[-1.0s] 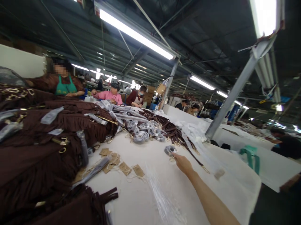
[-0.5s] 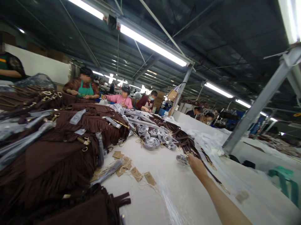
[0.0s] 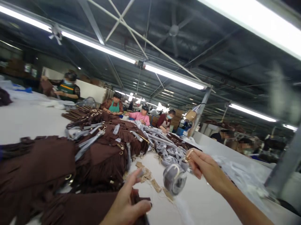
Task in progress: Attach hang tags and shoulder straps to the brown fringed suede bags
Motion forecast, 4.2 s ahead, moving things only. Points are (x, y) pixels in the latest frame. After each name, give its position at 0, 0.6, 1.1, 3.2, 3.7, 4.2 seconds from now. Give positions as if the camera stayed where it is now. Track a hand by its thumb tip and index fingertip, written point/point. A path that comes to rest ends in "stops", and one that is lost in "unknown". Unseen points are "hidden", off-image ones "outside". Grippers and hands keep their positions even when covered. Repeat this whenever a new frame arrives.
coiled shoulder strap in plastic wrap: (174, 179) (123, 217) outside (112, 219) (111, 218) outside
thin clear plastic loop fastener: hidden hidden hidden (120, 224) (119, 224) (123, 207)
left hand: (146, 204)/(140, 172) (114, 222)/(116, 194) unknown
right hand: (188, 150)/(192, 166) (132, 165)/(135, 178) (124, 220)/outside unknown

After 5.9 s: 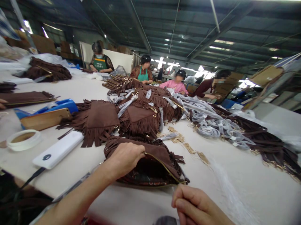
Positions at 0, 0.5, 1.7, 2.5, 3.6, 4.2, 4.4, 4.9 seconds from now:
coiled shoulder strap in plastic wrap: (166, 221) (161, 213) (142, 194) (137, 190) (130, 184) stops
brown fringed suede bag: (145, 164) (147, 161) (139, 159) (142, 157) (138, 151) stops
left hand: (143, 155)/(140, 160) (139, 159)/(145, 155) (127, 152)/(130, 150) (119, 160)/(121, 164) (129, 157)/(134, 158) (134, 160)/(138, 167) (136, 160)/(137, 170) (131, 160)/(132, 163)
right hand: (168, 198)/(174, 212) (162, 189)/(158, 177) (131, 168)/(133, 170) (122, 163)/(128, 166) (135, 164)/(139, 160) (136, 157)/(134, 156) (134, 157)/(133, 160) (136, 154)/(133, 162)

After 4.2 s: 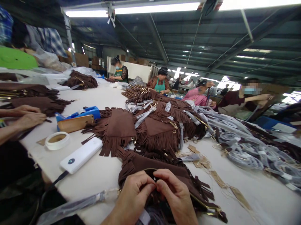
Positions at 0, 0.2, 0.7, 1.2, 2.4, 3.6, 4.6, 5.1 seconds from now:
brown fringed suede bag: (162, 175) (162, 174) (161, 173) (161, 174) (162, 177) (167, 187) (165, 188) (157, 180)
left hand: (154, 184)/(159, 193) (157, 184)/(157, 197) (150, 182)/(151, 186) (151, 182)/(150, 194) (148, 187)/(149, 196) (142, 175)/(149, 176) (122, 186)/(135, 189) outside
right hand: (158, 180)/(154, 178) (155, 180)/(153, 183) (157, 177)/(152, 184) (155, 182)/(152, 189) (154, 187)/(152, 196) outside unknown

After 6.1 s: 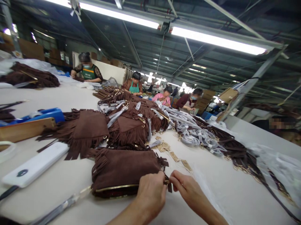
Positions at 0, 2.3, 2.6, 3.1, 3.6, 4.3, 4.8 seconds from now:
kraft paper hang tag with string: (174, 157) (176, 156) (177, 153) (191, 134) (178, 132) (156, 186) (136, 196)
right hand: (171, 176)/(174, 188) (172, 153)/(174, 152) (175, 152)/(177, 153) (190, 133)/(190, 136) (178, 129)/(176, 133) (161, 181)/(162, 183) unknown

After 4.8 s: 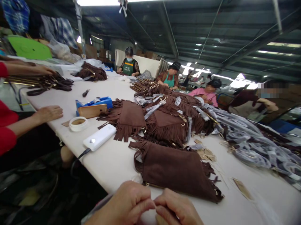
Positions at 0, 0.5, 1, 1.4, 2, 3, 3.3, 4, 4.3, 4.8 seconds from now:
kraft paper hang tag with string: (182, 198) (158, 198) (157, 193) (158, 192) (158, 194) (158, 197) (159, 196) (158, 196) (158, 195) (156, 197)
left hand: (154, 203)/(141, 214) (138, 184)/(139, 187) (138, 185)/(138, 189) (132, 181)/(138, 177) (143, 178)/(140, 181) (136, 181)/(137, 181) (131, 187)/(136, 179) (126, 188)/(136, 184) (126, 188)/(138, 184) (136, 185)/(140, 188)

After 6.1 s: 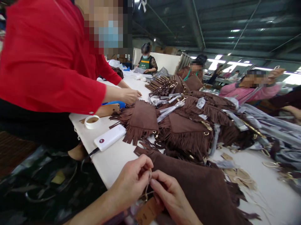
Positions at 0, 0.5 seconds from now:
right hand: (149, 178)/(147, 187) (148, 185)/(150, 196)

